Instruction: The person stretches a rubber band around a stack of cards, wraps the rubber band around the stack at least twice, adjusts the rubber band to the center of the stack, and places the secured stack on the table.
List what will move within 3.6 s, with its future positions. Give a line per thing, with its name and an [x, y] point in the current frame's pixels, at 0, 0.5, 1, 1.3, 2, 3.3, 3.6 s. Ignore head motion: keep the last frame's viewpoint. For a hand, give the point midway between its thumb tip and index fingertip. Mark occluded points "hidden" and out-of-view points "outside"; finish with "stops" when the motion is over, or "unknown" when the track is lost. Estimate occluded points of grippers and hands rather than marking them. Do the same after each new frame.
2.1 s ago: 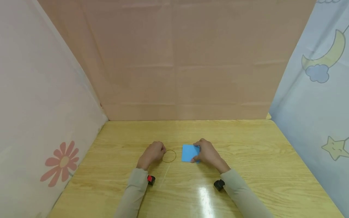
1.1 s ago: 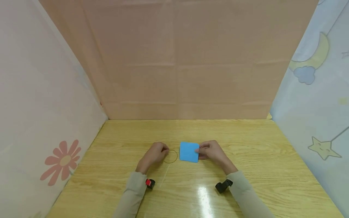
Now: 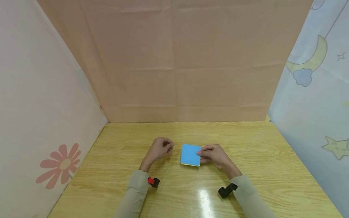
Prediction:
stack of blue square cards: [191, 155] [188, 156] [185, 154] [186, 152] [187, 152] [191, 147] [192, 147]
thin yellow rubber band: [174, 153] [179, 148] [180, 147] [180, 147] [181, 147] [184, 144] [185, 145]
left hand: [176, 147] [180, 143] [181, 143] [182, 144] [181, 146] [183, 153] [184, 155]
right hand: [201, 155] [197, 156] [195, 155] [195, 154] [197, 153] [202, 148] [203, 148]

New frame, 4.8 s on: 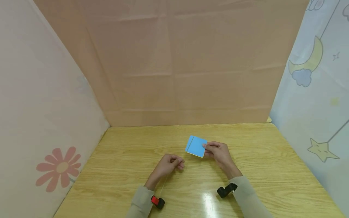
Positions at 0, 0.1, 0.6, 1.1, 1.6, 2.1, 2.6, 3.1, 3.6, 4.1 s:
stack of blue square cards: [196, 147] [196, 147] [196, 148] [195, 150] [196, 149] [196, 147] [192, 148] [188, 156] [187, 159] hidden
thin yellow rubber band: [189, 147] [189, 147] [192, 151] [193, 154] [189, 152] [189, 145] [185, 148] [182, 155] [180, 158] hidden
left hand: [186, 163] [186, 164] [195, 170] [202, 162] [192, 156] [189, 157] [183, 155] [179, 157] [181, 152] unknown
right hand: [207, 147] [207, 147] [206, 148] [205, 150] [206, 149] [206, 146] [202, 148] [199, 157] [198, 161] unknown

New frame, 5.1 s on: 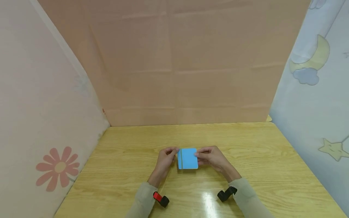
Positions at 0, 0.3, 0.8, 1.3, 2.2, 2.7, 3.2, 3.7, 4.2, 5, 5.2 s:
stack of blue square cards: [188, 159] [189, 156] [191, 153] [191, 149] [188, 147] [190, 146] [191, 147] [192, 146] [190, 147] stops
thin yellow rubber band: [182, 159] [183, 155] [185, 152] [185, 149] [184, 144] [186, 145] [187, 145] [188, 145] [187, 146] stops
left hand: [182, 151] [182, 152] [185, 158] [188, 159] [187, 154] [189, 155] [188, 153] [190, 153] [192, 156] [188, 155] [189, 156]
right hand: [197, 156] [199, 154] [202, 151] [202, 149] [200, 149] [202, 148] [203, 148] [204, 148] [202, 149] stops

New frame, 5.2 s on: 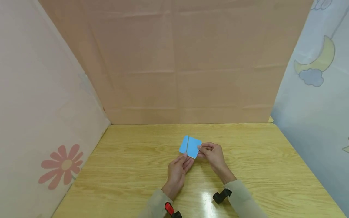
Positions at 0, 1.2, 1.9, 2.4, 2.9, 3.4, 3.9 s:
stack of blue square cards: [190, 147] [192, 151] [192, 156] [192, 158] [191, 160] [190, 161] [189, 162]
thin yellow rubber band: [187, 146] [190, 150] [189, 156] [190, 158] [188, 160] stops
left hand: [190, 155] [187, 154] [186, 153] [186, 156] [185, 158] stops
right hand: [202, 148] [205, 150] [203, 153] [203, 156] [201, 155] [197, 149] [189, 150]

